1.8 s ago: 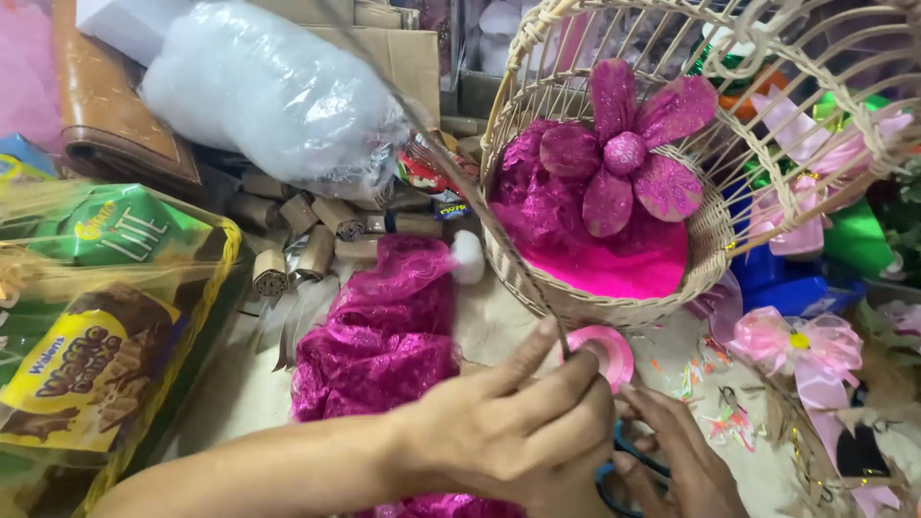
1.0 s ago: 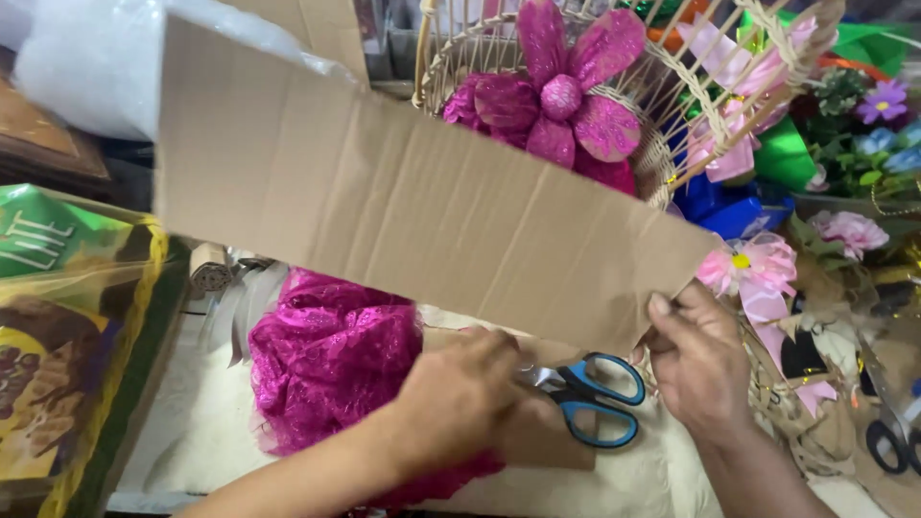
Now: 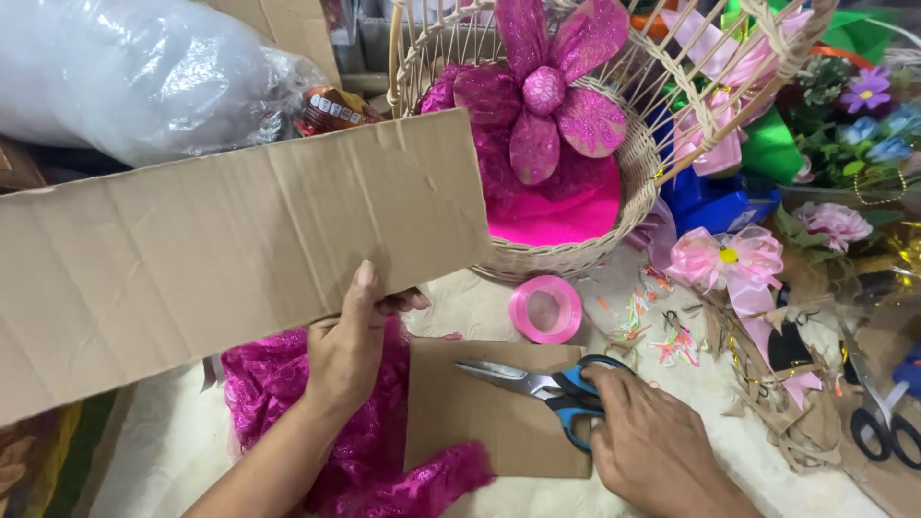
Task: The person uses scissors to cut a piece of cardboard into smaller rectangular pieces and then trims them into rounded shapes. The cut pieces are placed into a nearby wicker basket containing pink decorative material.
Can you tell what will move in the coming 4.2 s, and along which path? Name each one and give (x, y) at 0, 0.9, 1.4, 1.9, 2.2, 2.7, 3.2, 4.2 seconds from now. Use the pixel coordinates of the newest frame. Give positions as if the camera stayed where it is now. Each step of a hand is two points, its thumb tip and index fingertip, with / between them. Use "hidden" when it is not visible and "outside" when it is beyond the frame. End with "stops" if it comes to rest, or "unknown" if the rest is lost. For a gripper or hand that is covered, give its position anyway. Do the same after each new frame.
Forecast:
large cardboard sheet: (230, 259) hidden hidden hidden outside stops
blue and black scissors: (553, 388) (602, 361) (594, 357) (596, 360) (599, 358) (603, 356) (602, 357) (620, 351)
plastic bag of white stuffing: (137, 75) (137, 75) (137, 75) (137, 75) (107, 70) (106, 38) (109, 30) (121, 53)
right hand: (598, 426)/(588, 375) (617, 387)/(622, 357) (622, 390)/(613, 351) (628, 392)/(616, 350) (616, 385)/(613, 354) (616, 385)/(616, 357) stops

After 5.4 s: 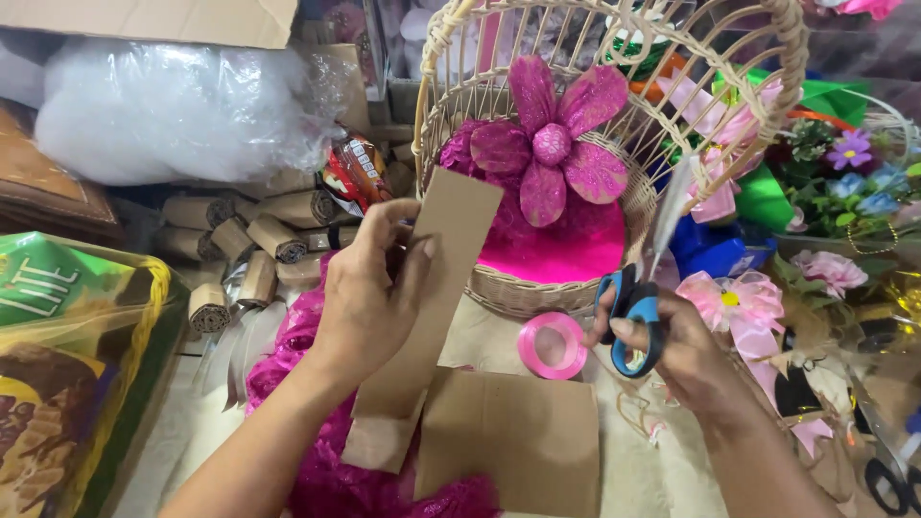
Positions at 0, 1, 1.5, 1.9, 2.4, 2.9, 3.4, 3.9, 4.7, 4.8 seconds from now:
blue and black scissors: (642, 285) (596, 325) (596, 321) (591, 317) (597, 328) (586, 327) (584, 328) (588, 330) (596, 334) (596, 341)
smooth cardboard strip: (432, 295) (478, 301) (481, 280) (480, 278) (475, 300) (472, 304) (471, 305) (476, 307) (478, 309) (486, 320)
creased, stained cardboard strip: (396, 396) (410, 343) stops
left hand: (425, 245)/(422, 207) (496, 254)/(502, 217) (486, 227)/(480, 212) (480, 253)/(502, 217) (482, 271)/(497, 251) (486, 275)/(505, 254) (485, 276)/(497, 257) (493, 279)/(499, 266) (504, 279)/(486, 277) (509, 287)/(494, 284)
right hand: (611, 324)/(601, 302) (587, 357)/(568, 319) (593, 352)/(589, 347) (588, 354)/(574, 336) (581, 349)/(586, 342) (571, 352)/(577, 345) (561, 355)/(583, 343) (562, 353)/(586, 345) (568, 360)/(603, 369) (568, 361)/(600, 367)

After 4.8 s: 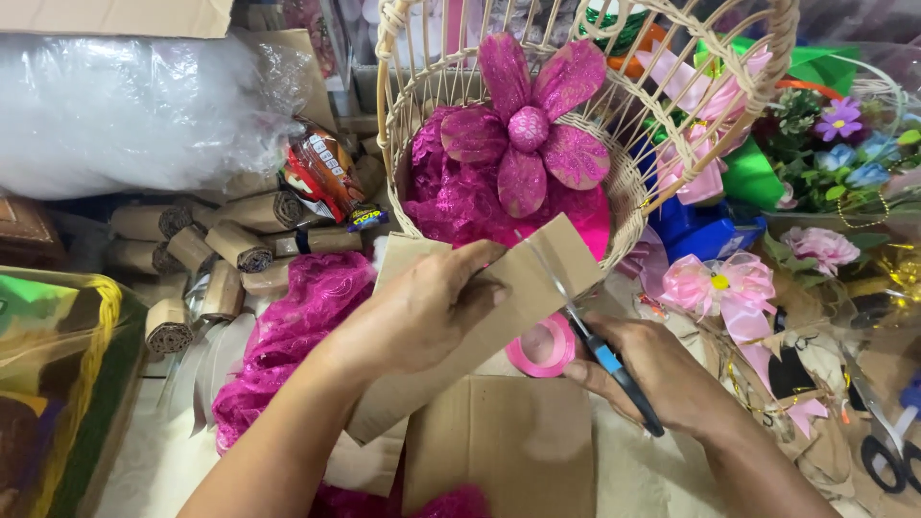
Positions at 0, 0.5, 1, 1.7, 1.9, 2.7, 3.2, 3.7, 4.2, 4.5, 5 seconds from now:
blue and black scissors: (590, 340) (626, 439) (617, 483) (615, 489) (616, 497) (604, 492) (619, 474) (599, 476) (600, 469) (600, 471) (604, 476)
smooth cardboard strip: (472, 328) (493, 434) (498, 486) (506, 499) (513, 512) outside (474, 501) (486, 493) (490, 484) (491, 483) (499, 491)
left hand: (495, 291)/(480, 289) (506, 409)/(519, 394) (491, 463)/(496, 445) (497, 488)/(501, 477) (500, 498)/(493, 495) (498, 510)/outside (480, 473)/(477, 486) (492, 456)/(508, 459) (493, 448)/(512, 440) (495, 445)/(502, 457) (514, 449)/(484, 474)
right hand: (562, 363)/(595, 366) (598, 463)/(641, 474) (591, 505)/(638, 515) (588, 512)/outside outside outside (605, 506)/(627, 514) (582, 511)/(609, 496) (583, 514)/(618, 492) (586, 508)/(641, 504) (588, 508)/(620, 500)

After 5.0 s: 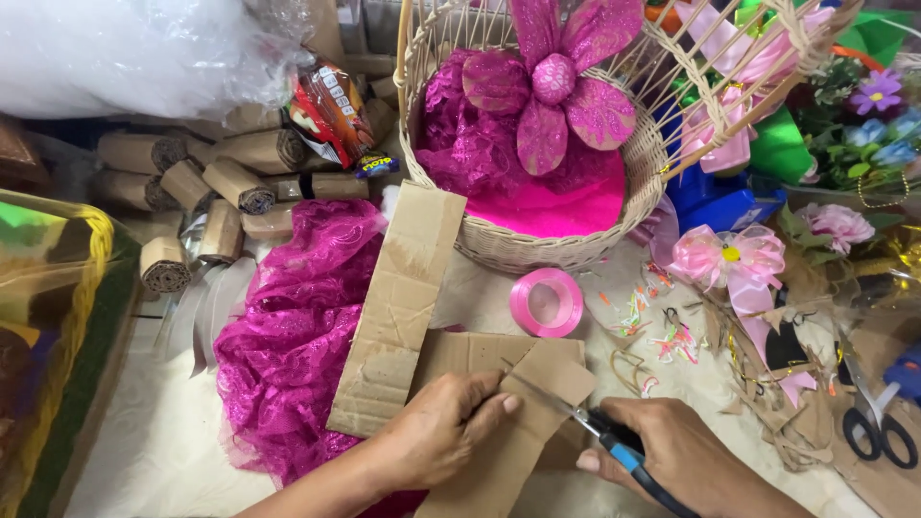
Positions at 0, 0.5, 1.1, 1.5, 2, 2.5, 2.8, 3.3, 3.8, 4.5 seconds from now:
smooth cardboard strip: (501, 439) (506, 441) (517, 439) (517, 445) (518, 455) (482, 412) (497, 428) (505, 430) (520, 437) (523, 444)
left hand: (517, 401)/(486, 423) (525, 400)/(489, 417) (537, 403)/(510, 421) (510, 429)/(499, 436) (516, 455)/(532, 438) (489, 384)/(496, 383) (507, 404)/(522, 391) (514, 399)/(517, 410) (529, 410)/(531, 424) (537, 425)/(546, 434)
right hand: (581, 459)/(613, 453) (578, 450)/(622, 447) (577, 442)/(619, 455) (577, 454)/(623, 459) (577, 455)/(618, 465) (604, 468)/(635, 451) (579, 465)/(620, 442) (582, 453)/(639, 454) (581, 461)/(626, 464) (572, 463)/(595, 469)

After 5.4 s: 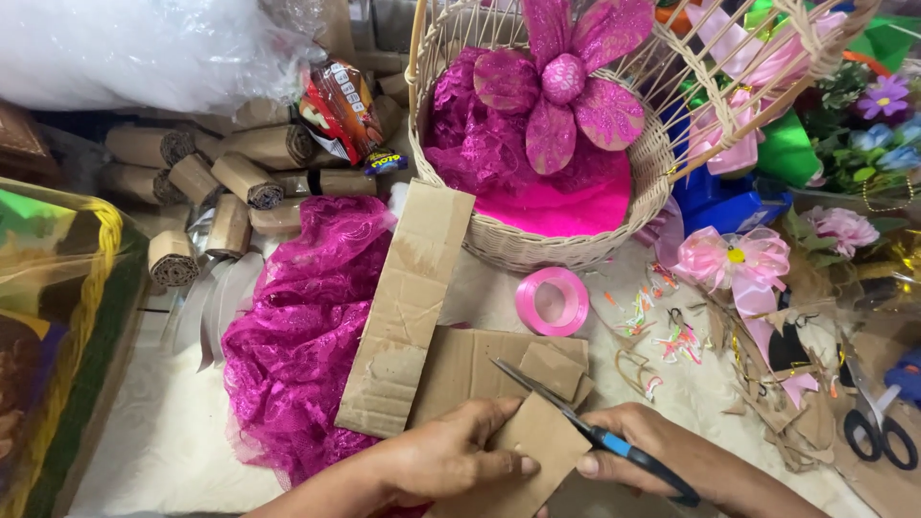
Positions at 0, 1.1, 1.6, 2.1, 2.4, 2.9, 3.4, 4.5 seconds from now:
blue and black scissors: (590, 432) (611, 444) (608, 437) (596, 451) (586, 466) (603, 450) (616, 442) (607, 443)
smooth cardboard strip: (521, 460) (523, 429) (522, 429) (510, 446) (495, 459) (520, 442) (535, 428) (546, 453)
left hand: (537, 466)/(554, 439) (538, 423)/(545, 416) (534, 421)/(544, 416) (523, 438)/(531, 435) (509, 454)/(517, 456) (533, 435)/(538, 433) (546, 423)/(551, 428) (563, 437)/(556, 473)
right hand: (576, 467)/(596, 469) (594, 479)/(636, 455) (592, 481)/(635, 448) (580, 495)/(624, 455) (572, 512)/(612, 468) (592, 497)/(635, 458) (601, 461)/(657, 460) (587, 469)/(624, 459)

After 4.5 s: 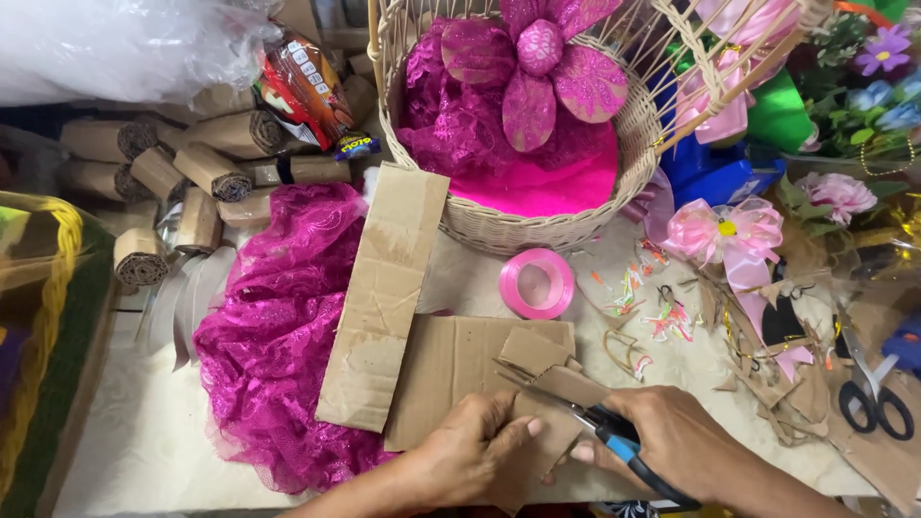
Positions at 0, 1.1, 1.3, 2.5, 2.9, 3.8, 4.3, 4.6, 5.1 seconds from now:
blue and black scissors: (596, 424) (623, 408) (616, 420) (598, 420) (598, 424) (595, 423) (581, 418) (615, 403) (644, 402)
smooth cardboard strip: (530, 439) (500, 396) (498, 391) (518, 394) (531, 406) (529, 419) (522, 436) (479, 423) (463, 329)
left hand: (547, 422)/(540, 459) (503, 401)/(519, 374) (506, 396)/(524, 377) (526, 397)/(536, 398) (530, 410)/(546, 437) (532, 421)/(547, 440) (533, 431)/(546, 445) (472, 403)/(498, 414) (464, 348)/(450, 284)
right hand: (576, 451)/(613, 441) (603, 446)/(630, 430) (599, 463)/(640, 435) (580, 446)/(632, 437) (583, 454)/(621, 439) (571, 448)/(616, 451) (559, 446)/(624, 436) (596, 434)/(607, 431) (626, 430)/(618, 434)

